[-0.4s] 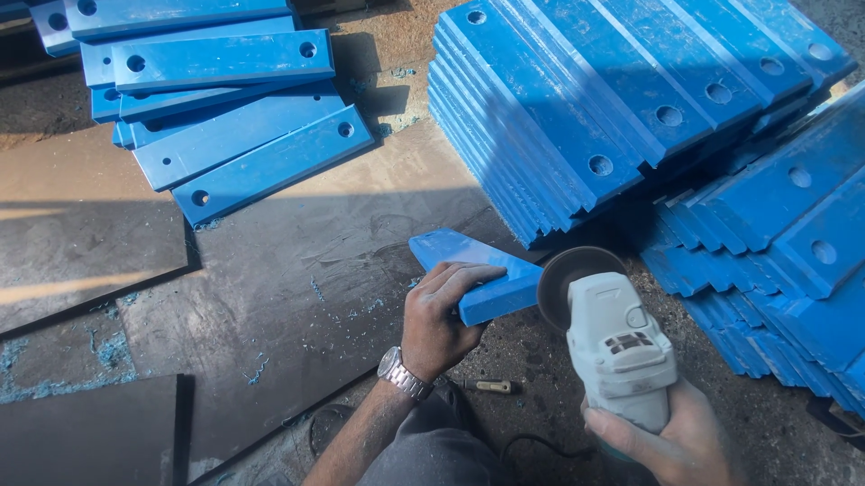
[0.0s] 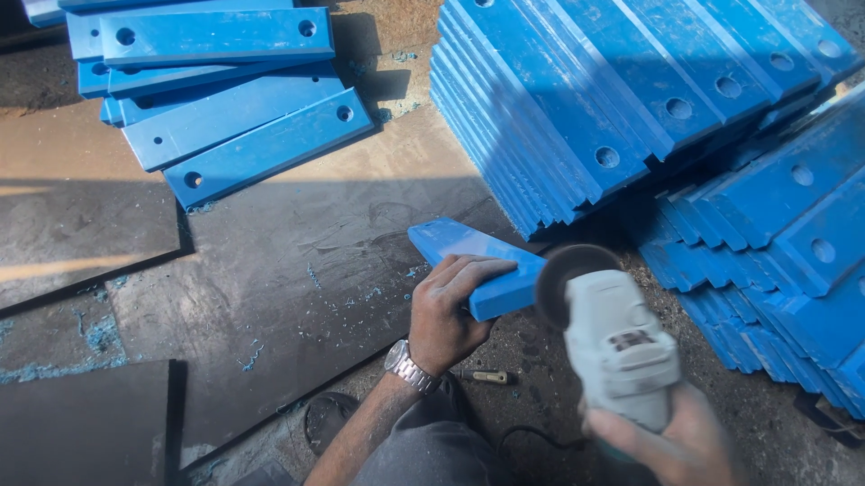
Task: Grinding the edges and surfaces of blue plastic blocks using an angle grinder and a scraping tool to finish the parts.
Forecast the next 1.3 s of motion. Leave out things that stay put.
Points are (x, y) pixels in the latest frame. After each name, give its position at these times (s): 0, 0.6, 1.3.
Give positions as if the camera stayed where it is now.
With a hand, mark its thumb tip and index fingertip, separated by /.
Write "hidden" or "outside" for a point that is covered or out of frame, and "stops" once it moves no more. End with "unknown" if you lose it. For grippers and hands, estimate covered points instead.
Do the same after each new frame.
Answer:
white angle grinder: (615, 346) (576, 359) (602, 387)
blue plastic block: (481, 262) (486, 263) (504, 270)
left hand: (504, 298)/(509, 265) (512, 303)/(513, 270) (543, 327)/(543, 280)
right hand: (601, 422)/(607, 365) (573, 442)/(578, 373) (615, 463)/(619, 395)

